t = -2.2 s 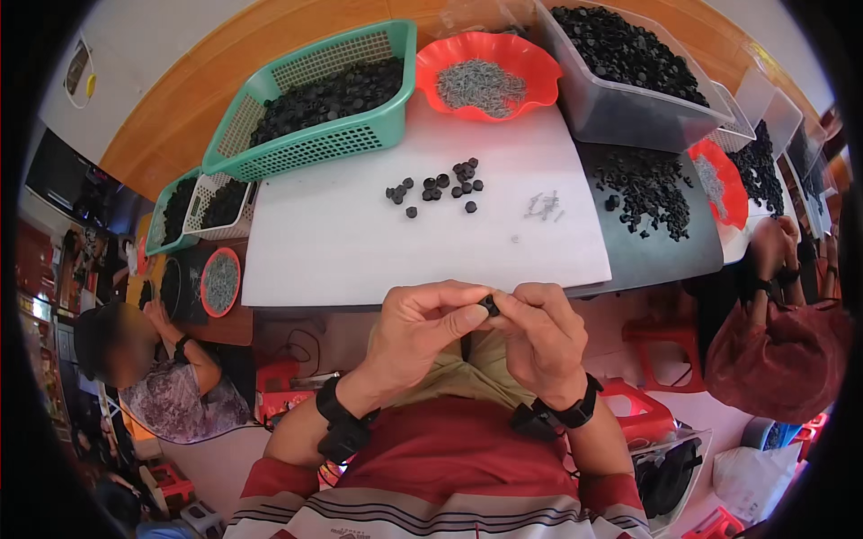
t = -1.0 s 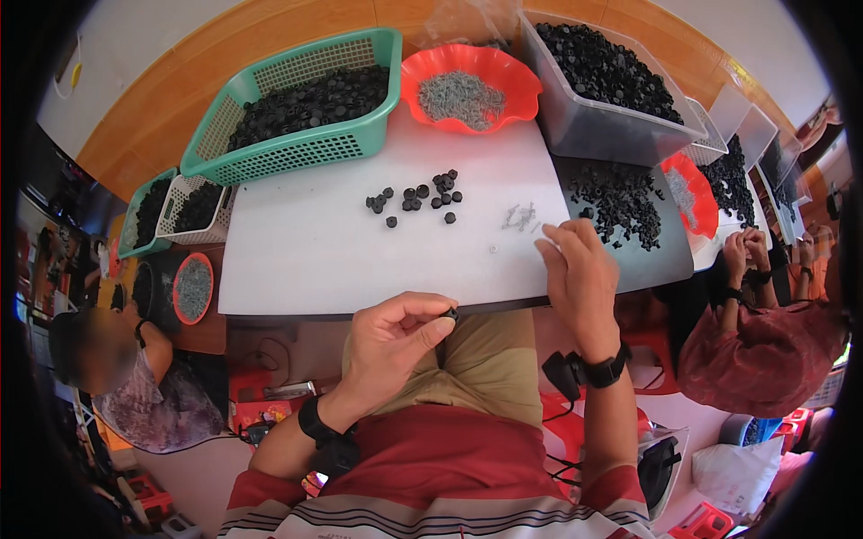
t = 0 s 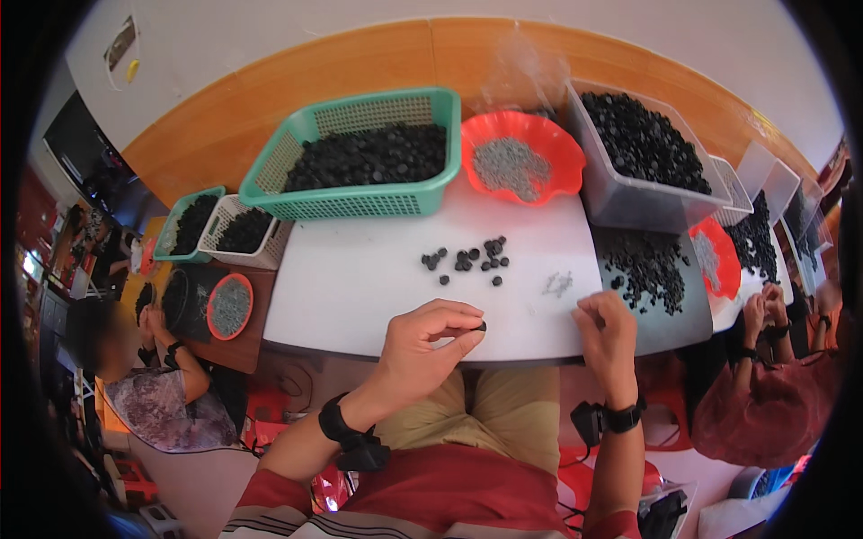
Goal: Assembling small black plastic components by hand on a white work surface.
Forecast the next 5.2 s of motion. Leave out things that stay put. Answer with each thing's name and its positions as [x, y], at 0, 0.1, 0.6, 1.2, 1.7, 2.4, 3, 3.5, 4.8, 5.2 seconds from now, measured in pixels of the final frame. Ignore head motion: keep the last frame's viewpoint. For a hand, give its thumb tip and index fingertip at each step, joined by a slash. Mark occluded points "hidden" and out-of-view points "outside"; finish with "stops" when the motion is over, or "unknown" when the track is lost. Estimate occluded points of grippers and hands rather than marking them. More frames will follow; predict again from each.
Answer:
black plastic cap assembly: [481, 326] [476, 308] hidden hidden hidden hidden hidden hidden hidden hidden
small black plastic insert: [496, 280] [496, 280] [496, 280] [496, 280] [508, 305] [524, 341] [521, 350] [523, 362] stops
small metal spring: hidden hidden hidden hidden hidden [537, 342] [528, 347] [526, 357] [526, 350] [525, 349]
left hand: [475, 338]/[481, 323] [470, 319]/[474, 306] [430, 210]/[433, 197] [456, 238]/[459, 220] [491, 294]/[499, 285] [517, 345]/[526, 334] [509, 354]/[520, 343] [510, 359]/[522, 354] [510, 360]/[526, 345] [511, 364]/[521, 346]
right hand: [579, 313]/[584, 310] [578, 317]/[583, 314] [576, 320]/[581, 315] [579, 322]/[585, 318] [579, 323]/[585, 320] [535, 344]/[547, 336] [525, 354]/[535, 346] [517, 370]/[529, 347] stops

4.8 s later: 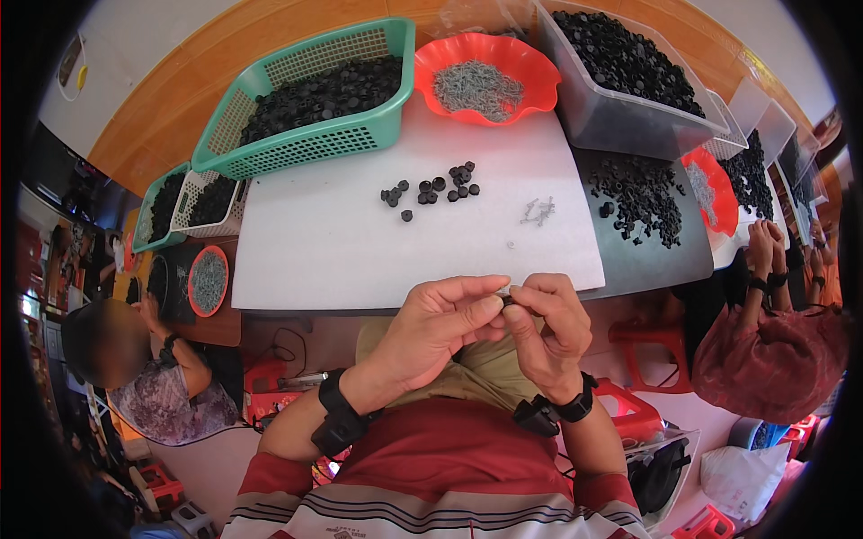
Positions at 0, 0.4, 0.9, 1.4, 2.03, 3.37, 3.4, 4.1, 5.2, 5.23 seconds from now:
small black plastic insert: [507, 300] [509, 302] [507, 299] [525, 293] [534, 284] [496, 294] stops
round black plastic cap: [438, 183] [438, 183] [438, 183] [438, 184] [444, 201] [472, 281] [472, 282] [474, 285] [484, 294] [484, 294]
small metal spring: [506, 290] [505, 289] [505, 291] [516, 289] [525, 280] [488, 291] [488, 291] [486, 293] hidden hidden
left hand: [488, 303]/[507, 284] [490, 307]/[500, 285] [491, 303]/[498, 291] [436, 193]/[432, 170] [441, 213]/[445, 193] [454, 280]/[472, 266] [455, 282]/[473, 267] [458, 290]/[473, 270] [465, 296]/[479, 278] [466, 297]/[479, 279]
right hand: [505, 306]/[513, 288] [505, 309]/[515, 289] [500, 306]/[510, 290] [515, 297]/[529, 281] [525, 291]/[538, 273] [490, 301]/[502, 282] stops

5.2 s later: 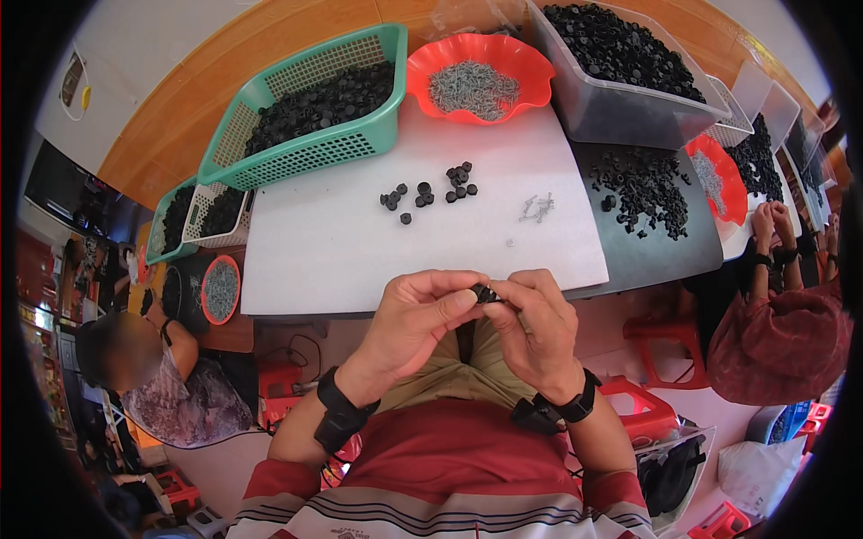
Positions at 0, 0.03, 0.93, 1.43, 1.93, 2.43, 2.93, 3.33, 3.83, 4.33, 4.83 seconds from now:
small black plastic insert: [492, 295] [492, 295] [491, 304] [495, 311] [497, 315] [504, 320] [477, 316] hidden hidden hidden hidden
round black plastic cap: [481, 292] [481, 292] [487, 301] [491, 309] [494, 313] [501, 319] [473, 314] [461, 316] [460, 321] [459, 318] [450, 313]
left hand: [463, 295]/[477, 277] [463, 296]/[477, 278] [472, 309]/[482, 290] [478, 320]/[486, 300] [479, 322]/[491, 302] [487, 327]/[497, 310] [463, 322]/[470, 304] [453, 325]/[457, 312] [455, 334]/[457, 320] [454, 333]/[454, 317] [448, 328]/[449, 314]
right hand: [485, 303]/[494, 284] [485, 303]/[494, 284] [489, 311]/[500, 292] [491, 317]/[500, 299] [488, 320]/[504, 307] [497, 319]/[511, 320] [496, 319]/[509, 304] [535, 246]/[533, 235] [535, 224]/[534, 218] [542, 231]/[541, 228] [538, 235]/[543, 231]

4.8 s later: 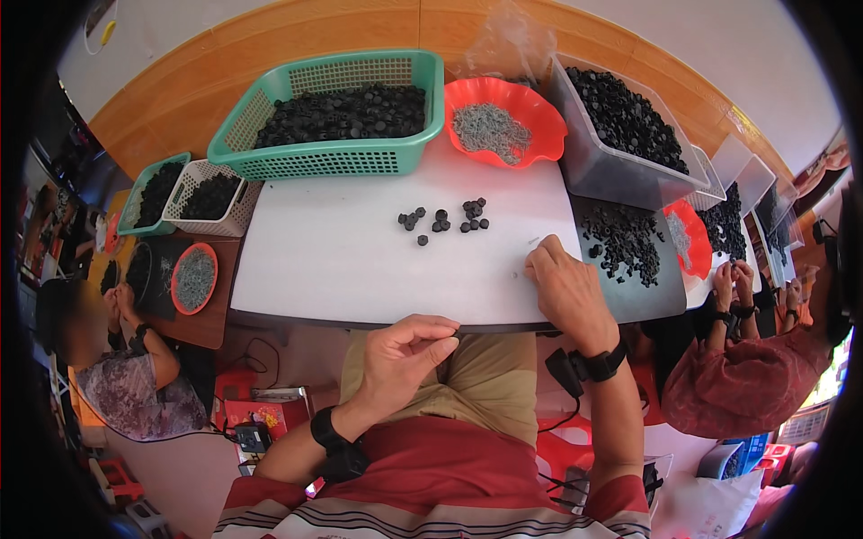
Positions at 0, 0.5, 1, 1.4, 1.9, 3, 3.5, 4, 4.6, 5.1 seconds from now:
round black plastic cap: [456, 333] [447, 326] [446, 321] [428, 313] [419, 304] [413, 288] hidden hidden hidden hidden
left hand: [452, 346]/[455, 333] [442, 338]/[445, 325] [440, 330]/[442, 319] [423, 321]/[426, 310] [414, 315]/[416, 300] [407, 296]/[408, 284] [305, 145]/[299, 133] [483, 284]/[482, 271] [539, 271]/[536, 250] [537, 262]/[530, 258]
right hand: [533, 271]/[538, 269] [531, 267]/[531, 259] [530, 265]/[530, 258] [534, 263]/[533, 255] [542, 260]/[540, 249] [545, 260]/[542, 252] [542, 260]/[539, 252] [547, 262]/[543, 254] stops

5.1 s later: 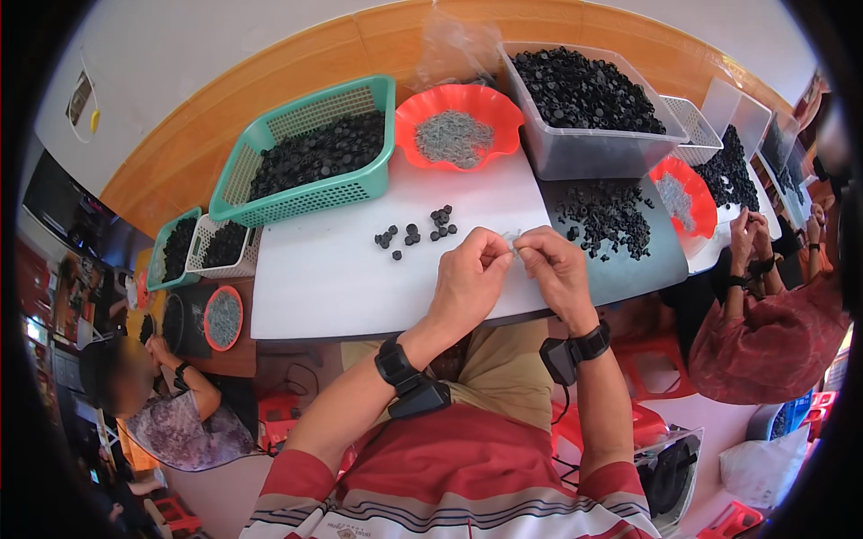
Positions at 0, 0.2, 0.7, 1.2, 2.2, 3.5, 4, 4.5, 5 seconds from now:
small black plastic insert: [434, 236] [434, 236] hidden hidden [477, 303] [480, 313] [476, 312] [474, 312] [483, 307]
small metal spring: [514, 249] [514, 248] [519, 243] [520, 240] [485, 303] [487, 313] [476, 303] stops
left hand: [508, 256]/[501, 254] [504, 257]/[499, 257] [472, 252]/[468, 245] [433, 243]/[435, 231] [469, 311]/[476, 294] [468, 313]/[477, 304] [460, 308]/[473, 297] [459, 309]/[466, 299] [414, 275]/[405, 261]
right hand: [522, 250]/[515, 245] [522, 250]/[517, 244] [527, 248]/[523, 244] [527, 250]/[522, 245] [489, 303]/[483, 291] [480, 325]/[476, 296] [472, 322]/[477, 299] [475, 318]/[477, 299] [482, 311]/[489, 296]

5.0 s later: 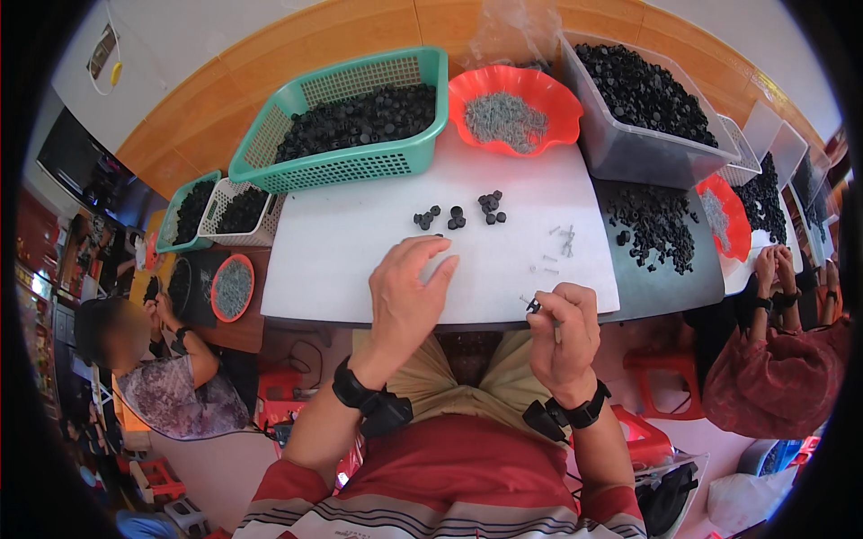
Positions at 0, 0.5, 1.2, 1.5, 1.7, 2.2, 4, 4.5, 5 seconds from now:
round black plastic cap: [456, 212] [456, 218] [456, 226] [454, 229] [457, 224] [467, 245] [494, 286] stops
left hand: [453, 262]/[445, 245] [455, 226]/[456, 210] [456, 238]/[456, 224] [458, 239]/[457, 226] [459, 235]/[459, 222] [470, 263]/[468, 243] [493, 299]/[494, 275] [495, 302]/[493, 277] [489, 295]/[494, 274]

